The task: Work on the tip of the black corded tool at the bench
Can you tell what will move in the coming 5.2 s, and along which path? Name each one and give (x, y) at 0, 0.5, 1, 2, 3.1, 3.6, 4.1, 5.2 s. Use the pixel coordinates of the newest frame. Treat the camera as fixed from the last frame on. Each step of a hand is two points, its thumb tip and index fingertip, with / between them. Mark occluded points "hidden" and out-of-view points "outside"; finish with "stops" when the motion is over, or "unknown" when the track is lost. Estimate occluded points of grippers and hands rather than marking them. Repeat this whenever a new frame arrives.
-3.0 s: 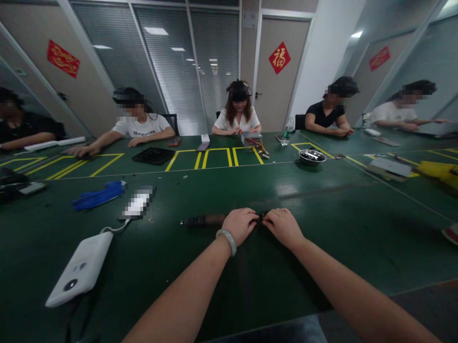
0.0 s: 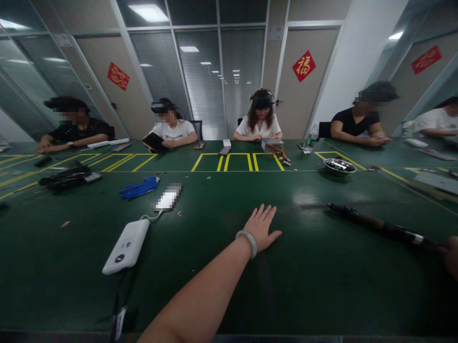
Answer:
black corded electric screwdriver: hidden (374, 223) (374, 223) (374, 223) (312, 218) (246, 219) stops
left hand: (281, 233)/(277, 209) (278, 230)/(275, 216) (271, 237)/(276, 218) (275, 233)/(274, 218) (289, 234)/(287, 208) (271, 228)/(275, 208) (276, 228)/(276, 218) (279, 223)/(277, 219)

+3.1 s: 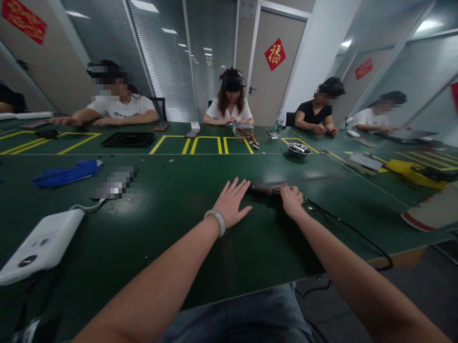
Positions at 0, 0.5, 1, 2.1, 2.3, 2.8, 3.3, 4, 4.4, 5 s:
black corded electric screwdriver: (273, 191) (207, 196) (207, 195) (210, 194) (210, 194) (208, 194) (207, 194) (208, 194) (208, 195) (285, 191)
left hand: (252, 207)/(250, 183) (235, 204)/(240, 185) (239, 203)/(241, 195) (243, 199)/(242, 196) (243, 199)/(242, 195) (244, 200)/(243, 197) (243, 199)/(242, 197) (243, 199)/(243, 197) (242, 201)/(243, 194) (246, 208)/(248, 194)
right hand: (281, 189)/(272, 187) (240, 209)/(244, 191) (259, 190)/(264, 194) (255, 199)/(255, 200) (254, 197)/(254, 197) (251, 201)/(251, 200) (251, 201)/(251, 202) (250, 197)/(250, 198) (249, 197)/(248, 197) (322, 196)/(323, 198)

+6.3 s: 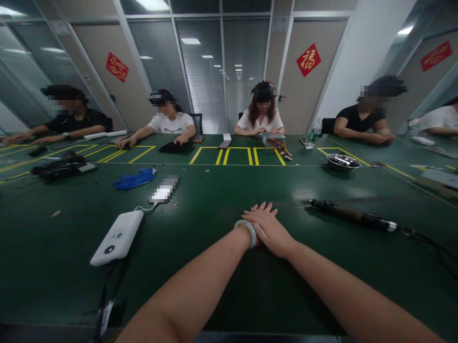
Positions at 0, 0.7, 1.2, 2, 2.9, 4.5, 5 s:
black corded electric screwdriver: (352, 215) (353, 215) (315, 210) (242, 209) (244, 209) (265, 211) (304, 214)
right hand: (254, 226)/(243, 218) (407, 214)/(399, 217) (343, 202)/(331, 209) (304, 235)/(307, 236) (291, 221)/(292, 222) (311, 216)/(310, 219) unknown

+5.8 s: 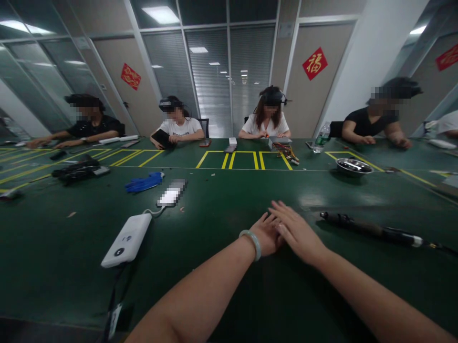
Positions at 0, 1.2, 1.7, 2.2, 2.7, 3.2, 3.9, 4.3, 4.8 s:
black corded electric screwdriver: (370, 230) (370, 228) (321, 221) (253, 215) (250, 216) stops
left hand: (286, 239)/(291, 220) (289, 236)/(291, 221) (300, 238)/(302, 210) (288, 229)/(290, 212) (286, 230)/(288, 217) (289, 230)/(288, 223) stops
right hand: (278, 227)/(269, 212) (421, 230)/(405, 228) (349, 219)/(339, 224) (304, 230)/(308, 215) (313, 225)/(314, 227) (300, 229)/(301, 231) (296, 230)/(298, 230) (296, 228)/(293, 225) (296, 226)/(292, 226)

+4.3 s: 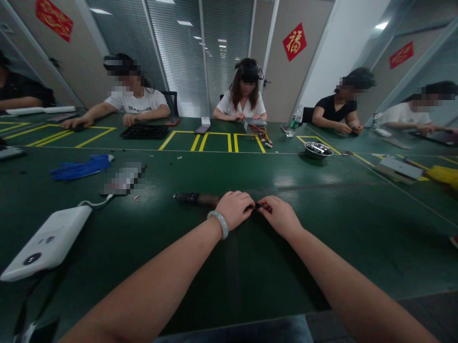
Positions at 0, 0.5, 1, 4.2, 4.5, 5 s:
black corded electric screwdriver: (214, 201) (213, 201) (215, 201) hidden (224, 198) (216, 196)
left hand: (253, 209)/(254, 207) (252, 209)/(254, 207) (252, 210)/(254, 207) (266, 218)/(266, 191) (251, 213)/(254, 183) (253, 207)/(250, 195)

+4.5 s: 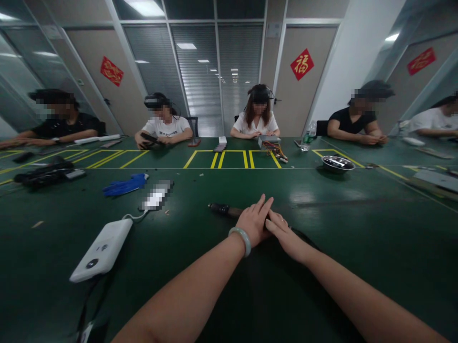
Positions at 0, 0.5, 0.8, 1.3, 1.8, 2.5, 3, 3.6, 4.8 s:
black corded electric screwdriver: (245, 214) (237, 212) stops
left hand: (273, 229)/(274, 200) (274, 224)/(270, 211) (270, 222)/(266, 212) (271, 226)/(269, 215) (272, 224)/(272, 221) (271, 224)/(272, 222) (272, 224)/(272, 222) (271, 224)/(272, 222) (272, 227)/(275, 219)
right hand: (267, 224)/(263, 206) (302, 240)/(305, 232) (292, 243)/(294, 242) (291, 218)/(292, 217) (292, 231)/(291, 232) (282, 228)/(283, 230) stops

